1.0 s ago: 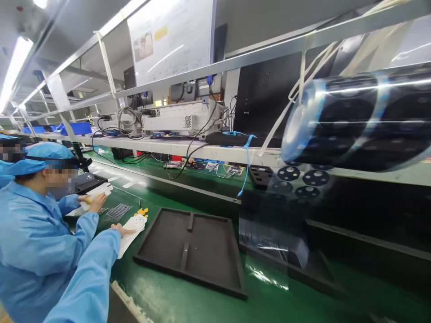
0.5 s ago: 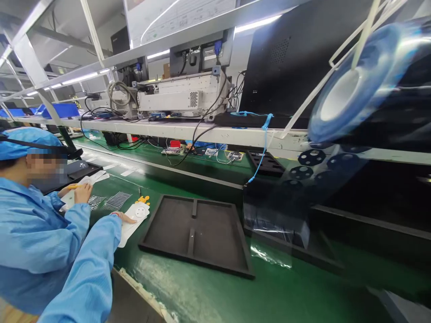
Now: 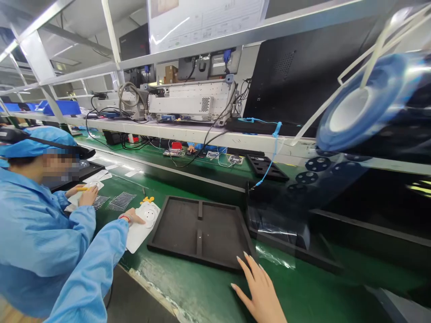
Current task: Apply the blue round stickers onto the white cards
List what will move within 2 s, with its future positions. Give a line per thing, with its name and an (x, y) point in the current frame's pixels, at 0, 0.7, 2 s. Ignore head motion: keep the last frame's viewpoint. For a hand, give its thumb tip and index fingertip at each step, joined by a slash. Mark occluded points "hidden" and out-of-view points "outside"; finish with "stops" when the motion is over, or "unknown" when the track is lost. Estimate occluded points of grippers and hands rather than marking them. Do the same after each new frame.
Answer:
stack of white cards: (142, 224) (148, 216) (225, 231)
black divided tray: (202, 232) (197, 239) (187, 238)
left hand: (144, 210)/(139, 212) (150, 222)/(145, 214) (237, 249)/(216, 219)
right hand: (236, 282)/(238, 259) (225, 283)/(217, 276) (230, 232)/(233, 215)

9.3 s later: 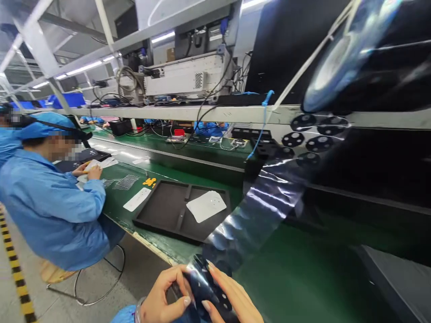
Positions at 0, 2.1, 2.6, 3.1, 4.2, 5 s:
clear film strip of blue stickers: (253, 220) (258, 205) (265, 211) (267, 207) (272, 220) (280, 192)
white card: hidden hidden hidden hidden (211, 198) (255, 236)
blue round sticker: hidden hidden hidden hidden (270, 230) (267, 219)
right hand: (208, 301)/(208, 272) (260, 230)/(264, 238) (308, 176)/(312, 182) (301, 193)/(308, 198) (277, 229)/(273, 228) (272, 217)/(273, 221)

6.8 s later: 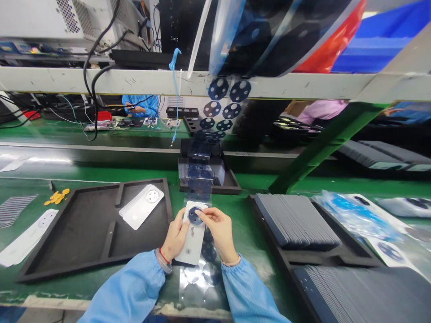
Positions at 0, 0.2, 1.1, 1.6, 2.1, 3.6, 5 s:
right hand: (197, 212)/(201, 213) (197, 212)/(201, 213) (196, 213)/(200, 216) (196, 214)/(201, 218) (198, 213)/(204, 219) (197, 214)/(203, 218) (193, 215)/(204, 198)

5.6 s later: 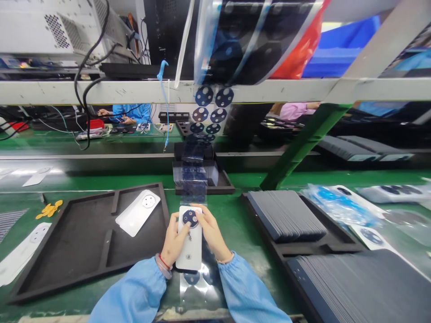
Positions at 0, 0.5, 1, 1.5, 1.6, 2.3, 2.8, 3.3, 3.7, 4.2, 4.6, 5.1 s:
white card: (189, 240) (192, 242) (226, 224) (233, 231) stops
white card: hidden hidden hidden (142, 208) (142, 208) (153, 213) (165, 217) (176, 227) (179, 231) stops
blue round sticker: (190, 219) (192, 219) (223, 206) (229, 215) stops
blue round sticker: hidden hidden hidden hidden hidden (192, 252) (190, 239) (180, 211) (184, 213) stops
left hand: (191, 221)/(186, 218) (192, 222)/(187, 216) (162, 205)/(158, 198) (152, 210)/(144, 201) (153, 209)/(144, 200) (160, 205)/(149, 197) (168, 208)/(158, 202) (178, 217)/(174, 210) (179, 219)/(180, 210) (179, 220)/(182, 210) (180, 221)/(182, 211) (179, 219)/(182, 214)
right hand: (194, 212)/(192, 208) (194, 212)/(193, 214) (222, 202)/(228, 193) (190, 276)/(188, 244) (190, 274)/(185, 248) (195, 265)/(192, 269) (189, 238)/(198, 238) (181, 214)/(191, 216) (184, 215)/(194, 218) stops

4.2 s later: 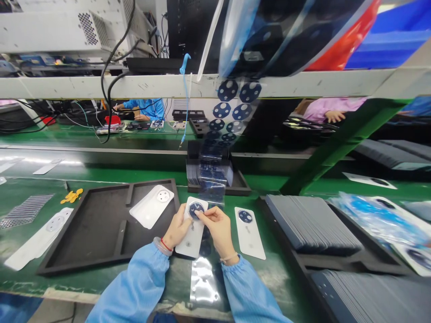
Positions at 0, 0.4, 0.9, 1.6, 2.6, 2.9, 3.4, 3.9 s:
white card: (192, 228) (192, 228) (191, 229) (191, 229) (195, 232) (195, 232) (196, 225) (237, 233)
blue round sticker: (196, 210) (196, 210) (196, 211) (197, 212) (197, 212) (196, 212) (193, 207) (237, 220)
left hand: (192, 216)/(194, 206) (192, 217)/(195, 208) (191, 215)/(194, 210) (191, 212)/(195, 212) (200, 217)/(194, 213) (198, 217)/(195, 212) (196, 216)/(192, 203) (166, 206)/(154, 193)
right hand: (197, 212)/(207, 217) (196, 211)/(206, 217) (196, 212)/(206, 217) (196, 212)/(206, 218) (202, 208)/(201, 208) (201, 208)/(201, 208) (200, 210)/(203, 206) (226, 250)/(229, 226)

